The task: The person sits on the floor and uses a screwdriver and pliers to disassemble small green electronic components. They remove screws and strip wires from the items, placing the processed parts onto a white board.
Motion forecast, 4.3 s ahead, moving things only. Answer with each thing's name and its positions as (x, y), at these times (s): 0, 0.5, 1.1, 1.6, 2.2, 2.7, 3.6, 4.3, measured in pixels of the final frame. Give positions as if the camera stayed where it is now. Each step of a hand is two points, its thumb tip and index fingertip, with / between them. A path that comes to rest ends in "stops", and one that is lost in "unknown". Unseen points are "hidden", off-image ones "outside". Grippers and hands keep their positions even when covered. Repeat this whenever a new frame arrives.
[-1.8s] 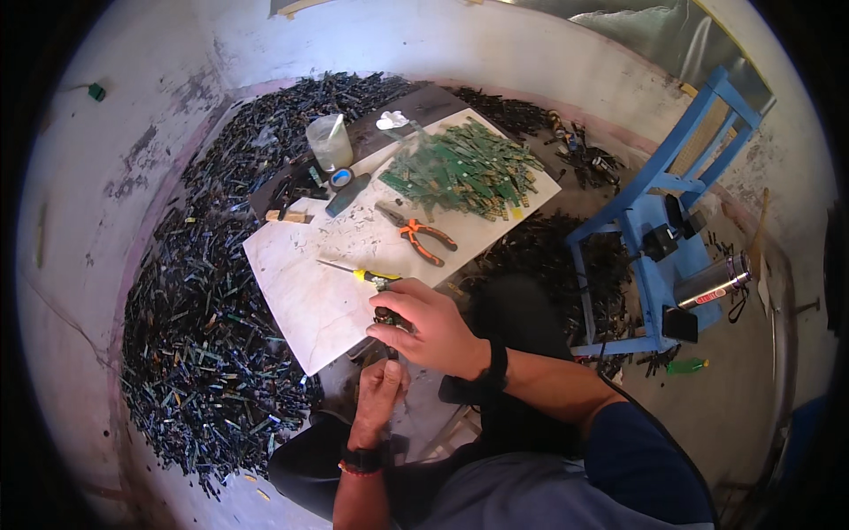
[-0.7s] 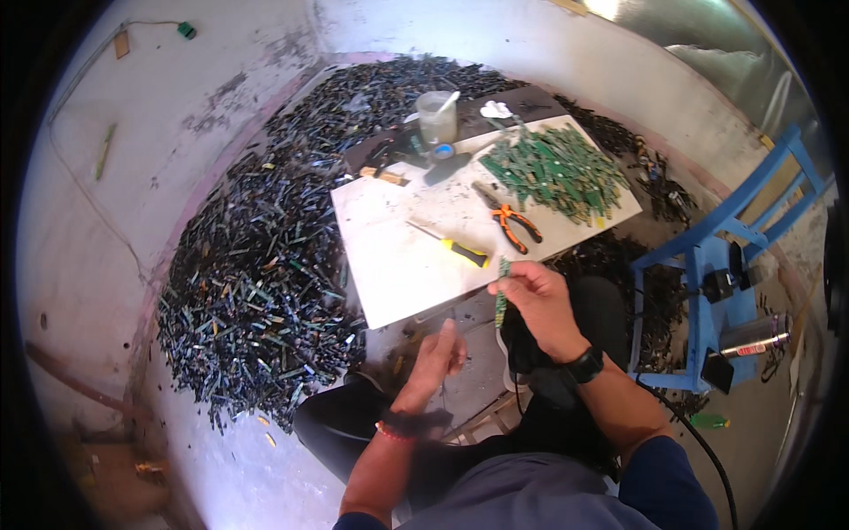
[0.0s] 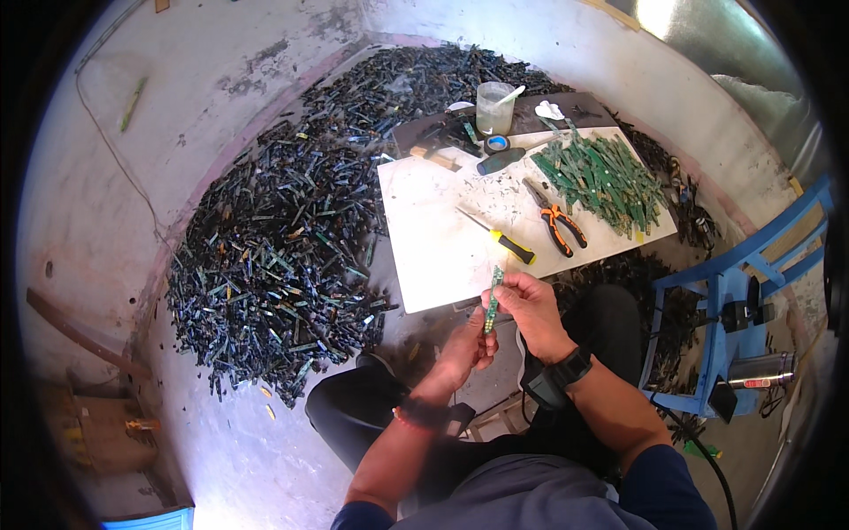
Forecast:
green circuit board strip: (492, 301) (488, 300) (490, 288) (474, 282) (463, 277) (458, 281) stops
pale green toothbrush: (508, 98) (508, 98) (508, 98) (508, 98) (508, 98) (512, 85) (515, 133) (489, 305)
left hand: (476, 307)/(491, 338) (474, 305)/(480, 339) (476, 305)/(481, 336) (470, 305)/(480, 339) (457, 298)/(474, 332) (452, 300)/(472, 337) (452, 298)/(472, 333) (438, 297)/(465, 330)
right hand: (499, 290)/(493, 286) (494, 290)/(488, 286) (493, 282)/(483, 282) (475, 278)/(467, 282) (535, 80)/(550, 65) (539, 79)/(542, 93) (557, 172)/(553, 176) (531, 319)/(530, 320)

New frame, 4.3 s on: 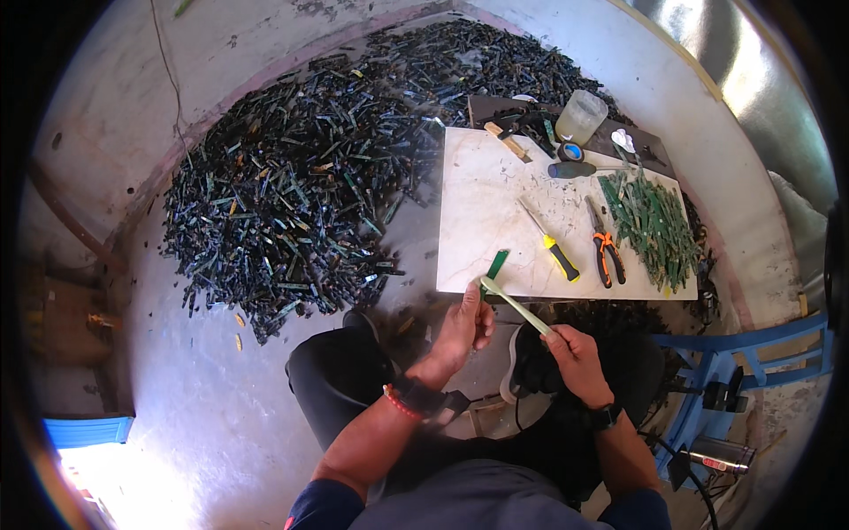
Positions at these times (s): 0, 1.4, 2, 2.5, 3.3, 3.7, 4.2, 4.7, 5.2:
green circuit board strip: (494, 269) (496, 272) (500, 275) (503, 277) (501, 278) (522, 298) (509, 322) (487, 292) (491, 293)
pale green toothbrush: (517, 307) (540, 278) (545, 279) (530, 303) (531, 302) (545, 250) (513, 290) (525, 270) (510, 281)
left hand: (470, 282)/(485, 324) (475, 283)/(481, 323) (475, 284)/(477, 317) (487, 293)/(486, 321) (482, 290)/(481, 321) (498, 304)/(493, 337) (488, 295)/(483, 328) (509, 308)/(505, 337) (506, 313)/(495, 341)
right hand: (553, 334)/(549, 334) (562, 317)/(557, 322) (569, 313)/(561, 319) (567, 326)/(557, 335) (573, 320)/(569, 324) (561, 292)/(564, 281) (533, 320)/(535, 314) (518, 313)/(514, 314) (519, 321)/(512, 317)

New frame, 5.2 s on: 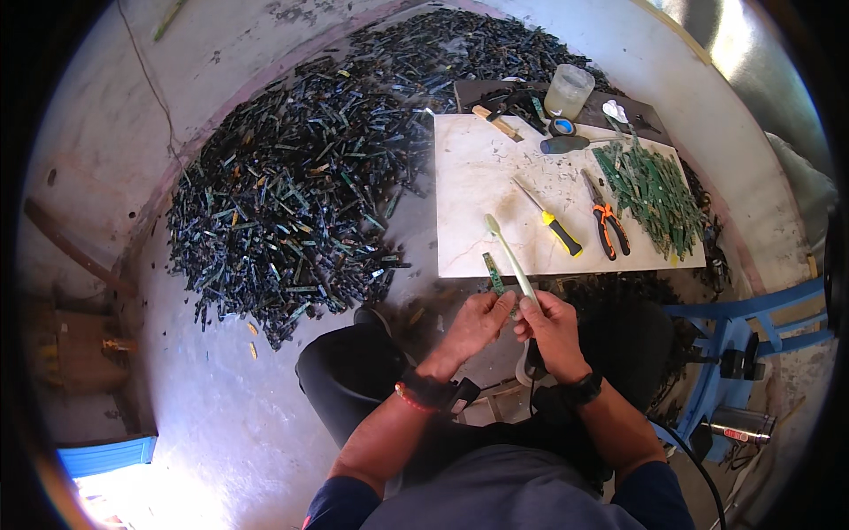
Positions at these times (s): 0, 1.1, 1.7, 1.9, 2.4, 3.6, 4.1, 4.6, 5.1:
green circuit board strip: (495, 276) (481, 264) (484, 264) (484, 265) (485, 266) (479, 256) stops
pale green toothbrush: (512, 261) (515, 270) (520, 256) (519, 280) (525, 236) (515, 259) (524, 257) (515, 272) (533, 248)
left hand: (511, 294)/(503, 323) (495, 284)/(493, 314) (496, 288)/(487, 319) (497, 289)/(488, 319) (495, 293)/(481, 316) (479, 281)/(480, 315) (475, 280)/(471, 313) stops
right hand: (525, 301)/(518, 298) (554, 286)/(554, 290) (557, 282)/(555, 286) (555, 294)/(554, 298) (548, 275)/(546, 284) (542, 293)/(533, 299) (545, 291)/(542, 294) (547, 286)/(547, 294) (557, 271)/(557, 283)

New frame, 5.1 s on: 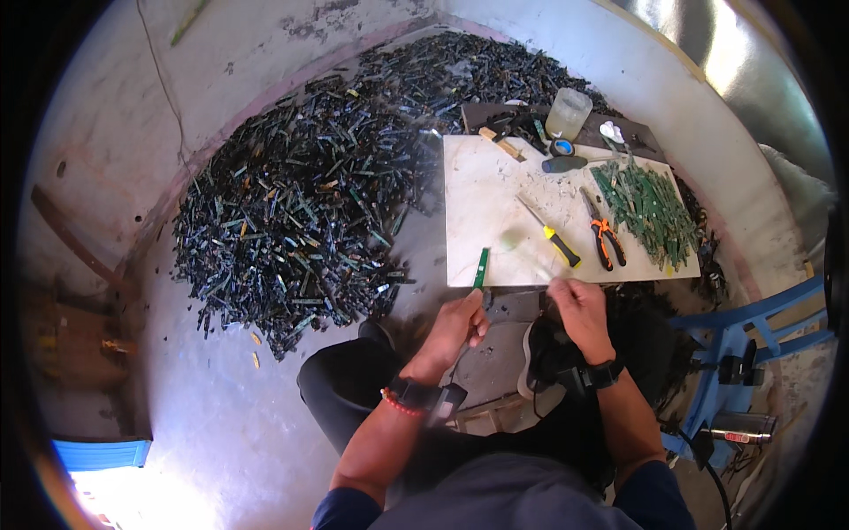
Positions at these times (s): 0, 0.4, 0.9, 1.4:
pale green toothbrush: (535, 261) (600, 134) (596, 109) (585, 106)
right hand: (558, 282)/(558, 294) (627, 157)/(620, 151) (619, 100)/(615, 103) (604, 248)/(620, 231)

